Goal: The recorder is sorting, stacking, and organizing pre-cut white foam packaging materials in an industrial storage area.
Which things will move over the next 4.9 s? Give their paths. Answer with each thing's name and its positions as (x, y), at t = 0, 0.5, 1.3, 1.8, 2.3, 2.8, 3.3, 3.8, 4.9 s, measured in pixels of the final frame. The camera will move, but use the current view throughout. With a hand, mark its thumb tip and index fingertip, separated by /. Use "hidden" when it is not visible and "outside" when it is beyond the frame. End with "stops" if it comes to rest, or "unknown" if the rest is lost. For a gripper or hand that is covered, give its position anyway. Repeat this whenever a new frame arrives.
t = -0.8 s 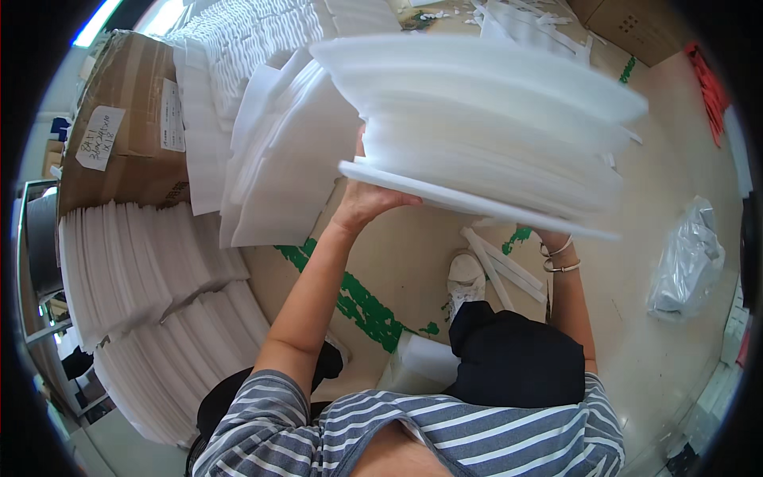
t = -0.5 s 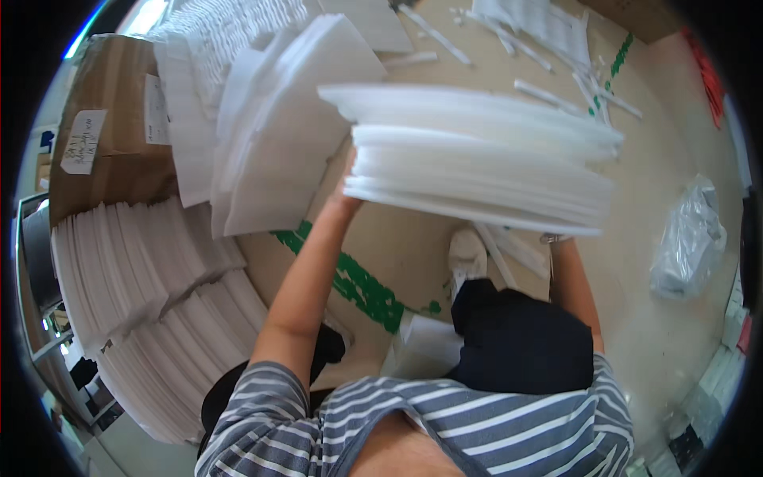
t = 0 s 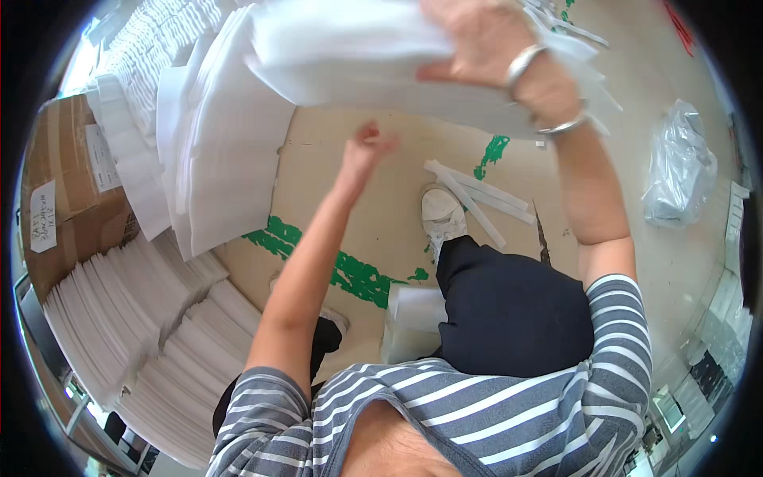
stack of white foam sheets: (411, 60) (439, 91) (457, 93) (453, 93) (451, 92) (449, 93) (443, 90) (447, 90) (442, 82)
left hand: (384, 131)/(372, 118) (383, 108)/(395, 45) (382, 110)/(416, 49) (382, 103)/(407, 44) (401, 104)/(428, 42) (402, 107)/(429, 46) (402, 104)/(426, 44) (411, 99)/(432, 42) (425, 78)/(411, 49)
right hand: (437, 60)/(436, 15) (460, 112)/(466, 42) (550, 78)/(544, 74) (629, 111)/(604, 87) (607, 117)/(576, 81) (570, 87)/(570, 84) (553, 76)/(542, 64) (574, 93)/(570, 85) (632, 113)/(614, 95)

